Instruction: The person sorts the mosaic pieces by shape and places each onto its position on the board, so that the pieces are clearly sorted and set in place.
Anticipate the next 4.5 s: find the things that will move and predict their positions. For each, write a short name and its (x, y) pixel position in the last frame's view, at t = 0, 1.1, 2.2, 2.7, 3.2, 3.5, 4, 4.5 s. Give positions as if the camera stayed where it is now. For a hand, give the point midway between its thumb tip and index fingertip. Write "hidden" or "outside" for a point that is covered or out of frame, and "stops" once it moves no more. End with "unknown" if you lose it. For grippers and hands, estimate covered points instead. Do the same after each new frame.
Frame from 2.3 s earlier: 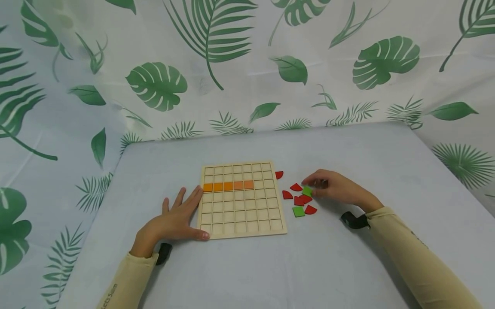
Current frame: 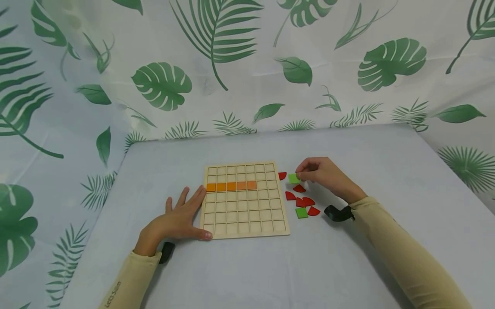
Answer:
green square tile: (294, 179) (274, 178) (262, 181) stops
right hand: (305, 174) (285, 175) (273, 176) (272, 177) stops

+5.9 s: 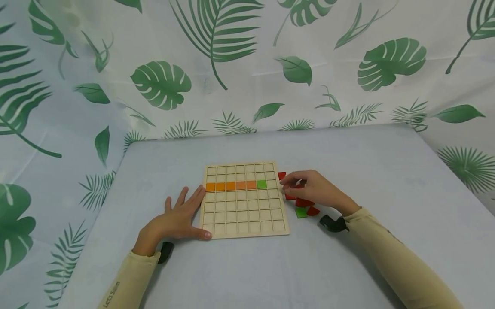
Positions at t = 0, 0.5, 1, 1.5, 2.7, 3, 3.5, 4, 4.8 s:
green square tile: (302, 212) (302, 212) (302, 212) (301, 213) (299, 205) (299, 203) (296, 198) (292, 188) (280, 184)
right hand: (291, 188) (298, 198) (304, 201) (307, 207) (308, 204) (309, 200) (306, 193) (302, 186) (290, 180)

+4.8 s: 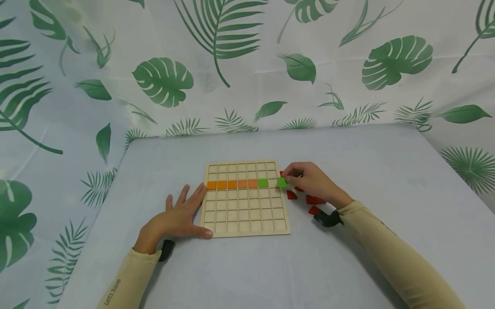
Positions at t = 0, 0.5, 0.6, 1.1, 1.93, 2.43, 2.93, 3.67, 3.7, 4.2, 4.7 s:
right hand: (292, 179) (288, 175) (288, 174) (284, 173) (283, 177) (283, 179) (282, 179) (292, 171) (292, 172) (294, 176) (295, 180)

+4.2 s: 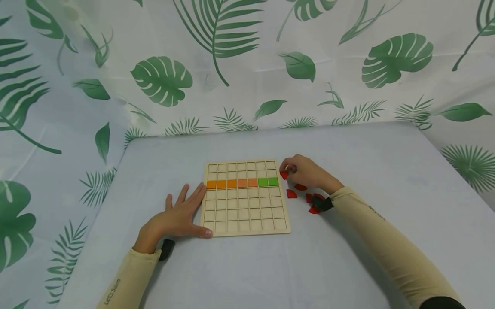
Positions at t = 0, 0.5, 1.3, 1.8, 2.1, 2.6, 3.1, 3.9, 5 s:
red quarter-circle tile: (285, 175) (285, 177) (286, 177) (286, 178) (285, 176) (279, 174) (270, 175) (251, 180) (224, 188)
right hand: (294, 175) (295, 179) (297, 178) (294, 178) (294, 175) (288, 173) (279, 173) (262, 178) (235, 184)

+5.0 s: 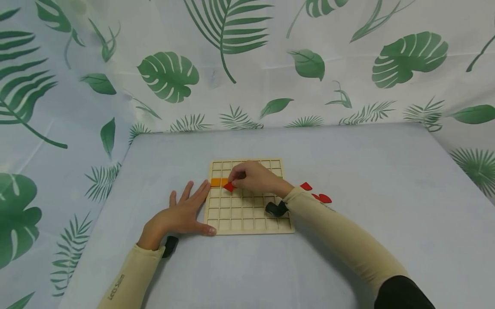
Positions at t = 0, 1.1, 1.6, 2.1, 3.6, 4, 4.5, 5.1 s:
red quarter-circle tile: (229, 186) (216, 190) stops
right hand: (240, 183) (227, 186) (225, 189) (223, 189) (248, 178) (265, 173) (284, 170) (300, 175)

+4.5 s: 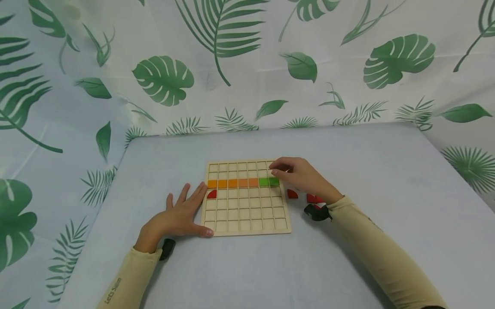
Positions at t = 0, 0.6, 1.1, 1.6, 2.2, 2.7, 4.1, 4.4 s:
red quarter-circle tile: (301, 186) (301, 186) (301, 186) (301, 185) (300, 181) (295, 181) (259, 184) (251, 185)
right hand: (280, 171) (295, 175) (305, 183) (307, 187) (306, 182) (301, 177) (266, 182) (260, 183)

